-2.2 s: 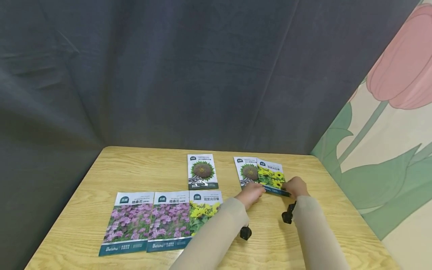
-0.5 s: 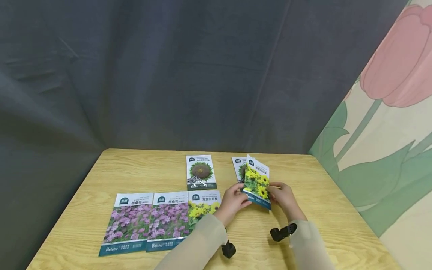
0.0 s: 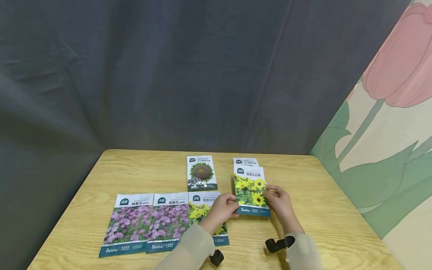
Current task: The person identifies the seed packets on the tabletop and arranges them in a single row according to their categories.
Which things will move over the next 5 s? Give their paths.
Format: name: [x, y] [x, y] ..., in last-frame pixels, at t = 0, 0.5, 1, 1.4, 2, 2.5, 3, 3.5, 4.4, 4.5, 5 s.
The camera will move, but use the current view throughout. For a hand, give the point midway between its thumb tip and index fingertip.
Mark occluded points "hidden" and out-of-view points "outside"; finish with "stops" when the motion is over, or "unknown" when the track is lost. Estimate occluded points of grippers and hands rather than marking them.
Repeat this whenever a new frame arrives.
yellow sunflower seed packet: [251, 191] [245, 201] [243, 206] [243, 211] [242, 213] stops
left hand: [243, 201] [236, 211] [233, 215] [234, 220] [234, 222] [234, 223] [233, 227] [232, 228] [229, 217] [227, 213] [211, 189]
right hand: [270, 189] [265, 199] [263, 205] [262, 207] [260, 209] [259, 209] [259, 211] [259, 211] [260, 208] [260, 207] [257, 197]

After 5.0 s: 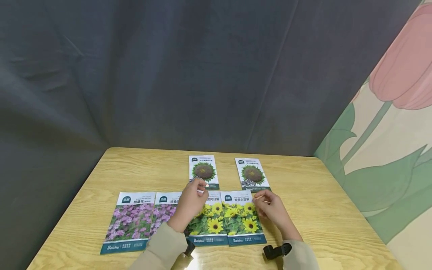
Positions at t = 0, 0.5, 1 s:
left hand: [212, 189] [197, 177] [192, 177]
right hand: [259, 199] [247, 180] [235, 173]

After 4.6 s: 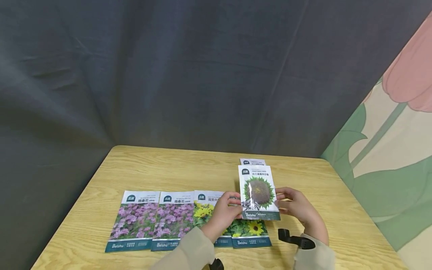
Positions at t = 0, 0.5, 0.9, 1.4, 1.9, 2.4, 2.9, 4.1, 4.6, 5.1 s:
white sunflower-head seed packet: [259, 192] [269, 202] [276, 208] [279, 214] [278, 217] [277, 218] stops
left hand: [247, 202] [258, 212] [266, 219] [271, 225] [271, 229] [271, 228] [270, 227] [266, 214] [258, 195] [248, 185]
right hand: [280, 197] [289, 198] [291, 200] [292, 206] [291, 210] [291, 211] [291, 210] [290, 205] [288, 195] [284, 193]

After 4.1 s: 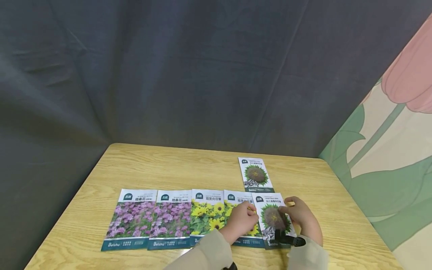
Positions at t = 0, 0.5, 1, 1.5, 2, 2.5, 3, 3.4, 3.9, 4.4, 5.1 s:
white sunflower-head seed packet: [256, 175] [256, 175] [256, 175] [256, 175] [254, 176] [254, 175] [254, 173] [253, 168] [255, 165] [266, 168] [283, 179]
left hand: [263, 213] [256, 195] [246, 184] [246, 179] [249, 180] [248, 184] [245, 179] [247, 174] [249, 173] [258, 178] [274, 188]
right hand: [287, 205] [285, 195] [282, 193] [277, 183] [273, 181] [274, 183] [274, 179] [274, 174] [278, 171] [288, 173] [307, 185]

